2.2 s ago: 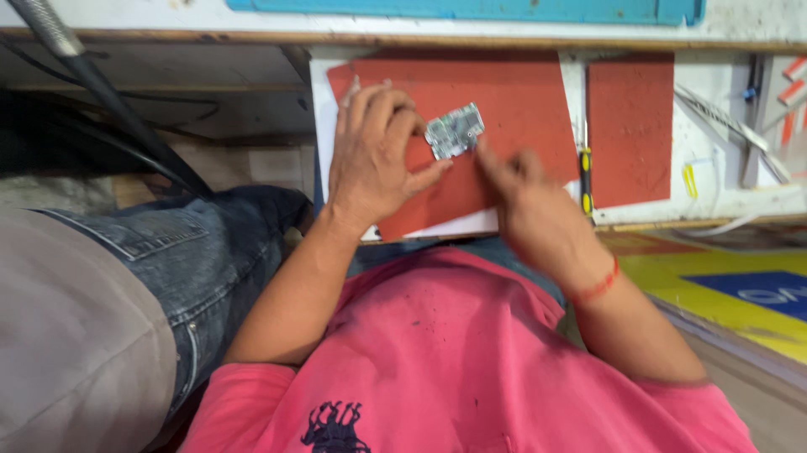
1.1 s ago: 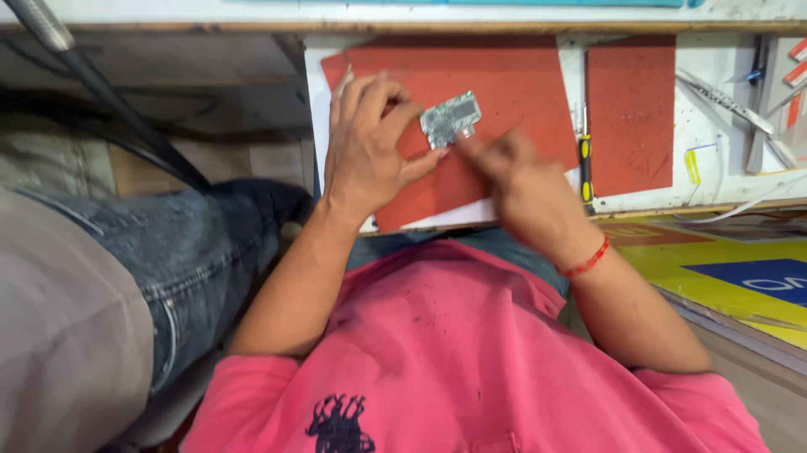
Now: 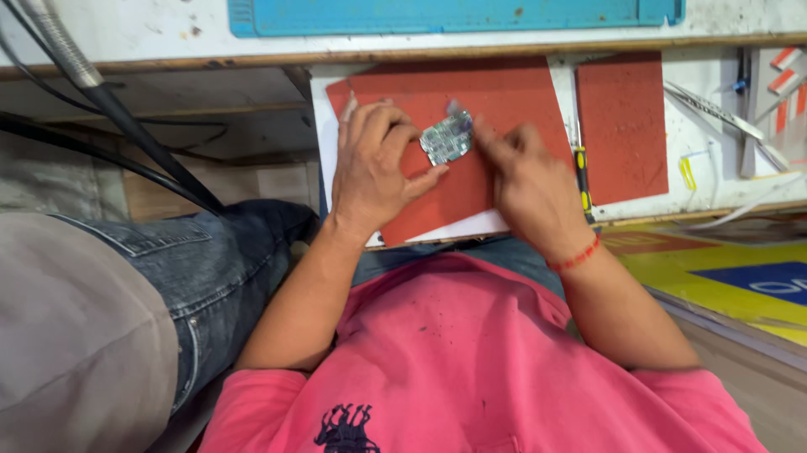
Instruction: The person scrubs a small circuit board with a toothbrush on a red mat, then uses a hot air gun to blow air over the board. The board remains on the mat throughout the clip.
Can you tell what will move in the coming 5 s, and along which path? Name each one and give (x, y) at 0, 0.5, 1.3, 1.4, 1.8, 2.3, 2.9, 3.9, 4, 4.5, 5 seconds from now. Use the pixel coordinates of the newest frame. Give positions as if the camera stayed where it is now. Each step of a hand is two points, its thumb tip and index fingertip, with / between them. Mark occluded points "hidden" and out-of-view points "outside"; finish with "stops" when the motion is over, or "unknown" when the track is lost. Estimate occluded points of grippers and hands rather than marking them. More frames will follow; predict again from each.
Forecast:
purple and teal toothbrush: (464, 118) (459, 111) (441, 126) (436, 153) (464, 120) (465, 108) (439, 144) (440, 154) (457, 114) (454, 106) (461, 115)
right hand: (494, 155)/(464, 109) (484, 149)/(460, 107) (475, 174)/(444, 129) (469, 190)/(428, 142) (482, 161)/(463, 116) (486, 151)/(465, 107) (483, 175)/(440, 132) (465, 181)/(431, 139) (487, 158)/(457, 114) (479, 166)/(445, 120) (485, 166)/(456, 123)

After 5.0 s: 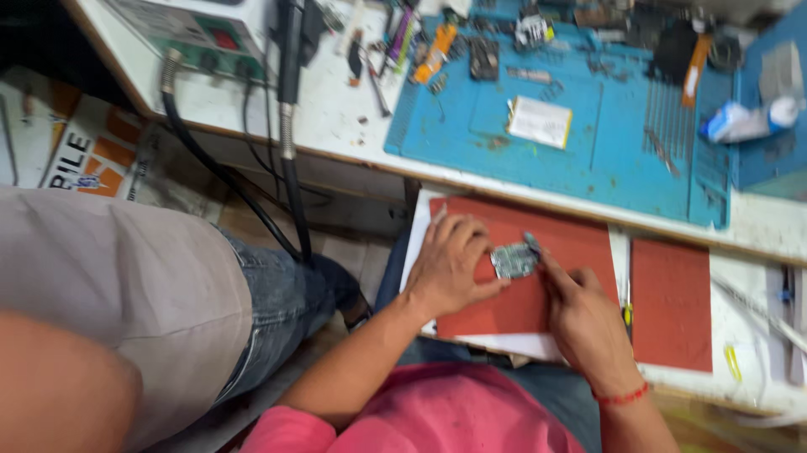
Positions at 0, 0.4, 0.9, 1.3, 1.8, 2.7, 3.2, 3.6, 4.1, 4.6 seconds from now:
purple and teal toothbrush: (536, 247) (513, 268) (511, 269) (515, 270) (517, 267) (538, 252) (530, 255) (508, 272) stops
right hand: (547, 292)/(530, 251) (533, 294)/(520, 257) (540, 305)/(522, 268) (551, 308)/(529, 268) (554, 306)/(533, 267) (553, 302)/(536, 265) (551, 311)/(533, 274) (542, 306)/(522, 268) (547, 309)/(527, 269) (545, 303)/(524, 264)

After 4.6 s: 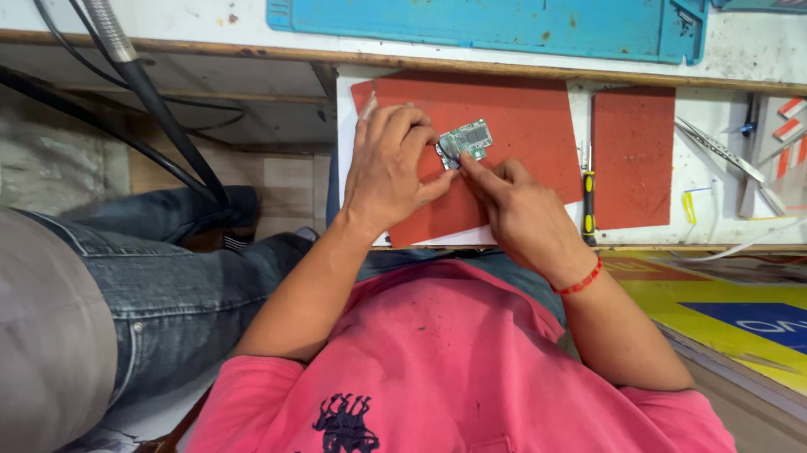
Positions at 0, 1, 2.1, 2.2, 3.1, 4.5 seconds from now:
purple and teal toothbrush: (456, 154) (452, 155) (483, 121) (459, 155) (490, 121) (463, 155)

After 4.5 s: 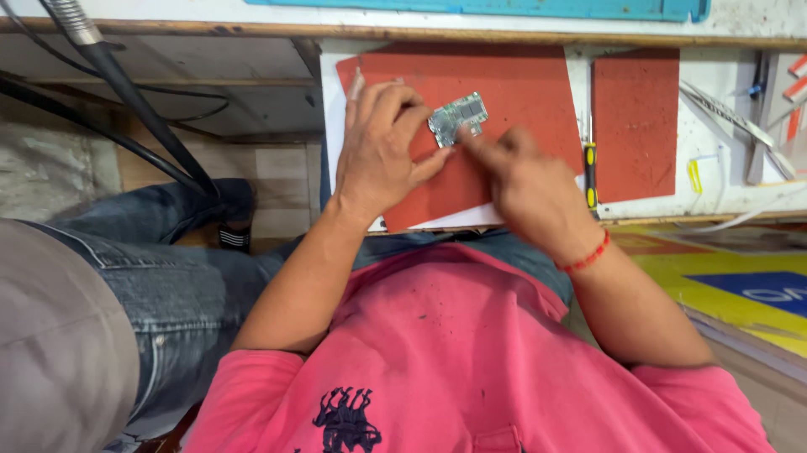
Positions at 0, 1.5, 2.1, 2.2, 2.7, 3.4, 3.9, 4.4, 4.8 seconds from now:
purple and teal toothbrush: (455, 130) (479, 106) (454, 131) (481, 96) (484, 100) (464, 107) (554, 99) (591, 111) (591, 111)
black hot air gun with hose: (71, 18) (71, 18) (71, 18) (71, 18) (71, 18) (71, 18) (71, 18) outside (492, 101)
left hand: (443, 153)/(428, 113) (447, 153)/(428, 114) (443, 147)/(427, 105) (443, 148)/(427, 107) (448, 152)/(427, 112) (440, 147)/(419, 113) (250, 20)/outside outside (486, 152)/(483, 136)
right hand: (498, 159)/(462, 119) (507, 168)/(480, 127) (508, 165)/(476, 123) (513, 163)/(482, 119) (508, 165)/(482, 121) (492, 153)/(466, 111) (556, 127)/(575, 85) (557, 134)/(598, 91) (499, 108)/(529, 73)

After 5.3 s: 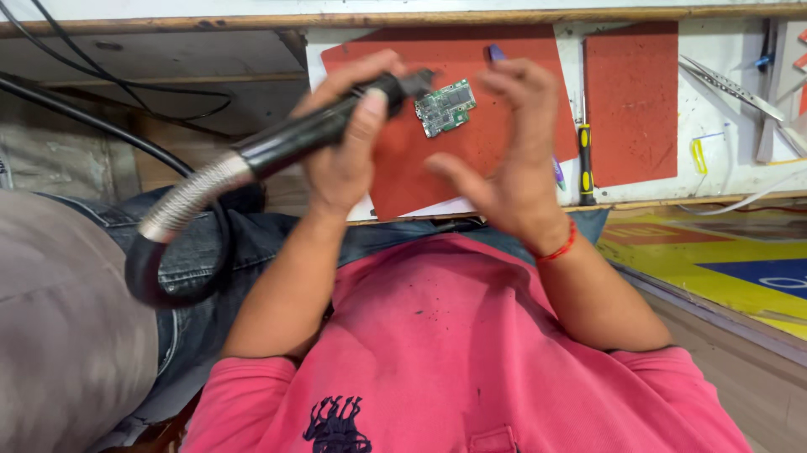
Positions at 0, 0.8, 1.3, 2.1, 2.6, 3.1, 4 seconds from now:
black hot air gun with hose: (322, 126) (360, 127) (339, 126) (348, 139) (358, 144) stops
left hand: (394, 103)/(398, 69) (411, 105)/(414, 74) (388, 116)/(399, 91) (404, 130)/(408, 105) (409, 136)/(415, 108) (413, 134)/(417, 108) (413, 127)/(415, 97)
right hand: (442, 157)/(488, 95) (578, 114)/(587, 97) (476, 122)/(456, 76) (479, 115)/(479, 86) (483, 111)/(479, 83) stops

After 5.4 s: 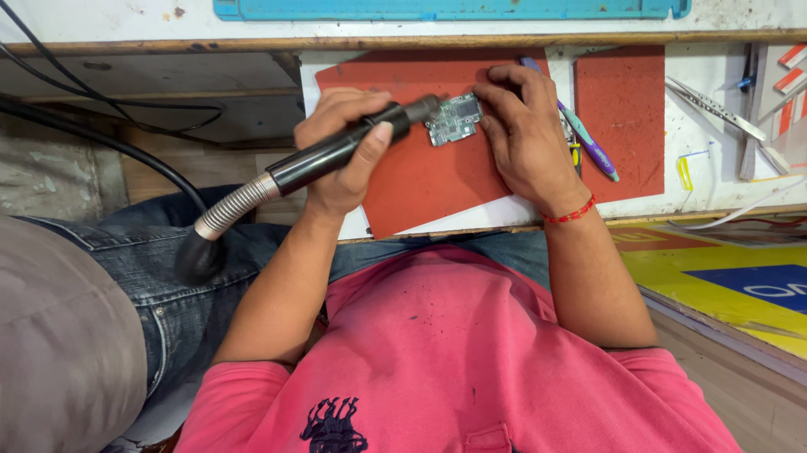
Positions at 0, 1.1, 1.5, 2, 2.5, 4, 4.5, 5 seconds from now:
black hot air gun with hose: (340, 150) (331, 157) (330, 169) (325, 167) (334, 203) (360, 189) (370, 195) (362, 190)
small green circuit board: (453, 118) (456, 110) (448, 114) (445, 104) (448, 116) (440, 120) stops
left hand: (392, 134)/(391, 109) (379, 138)/(376, 113) (376, 156)/(370, 126) (371, 142)/(364, 115) (376, 168)/(359, 143) (406, 163)/(385, 135) stops
right hand: (482, 120)/(477, 84) (484, 117)/(476, 76) (479, 114)/(453, 83) (476, 106)/(461, 67) (482, 116)/(465, 84) (472, 118)/(459, 88) stops

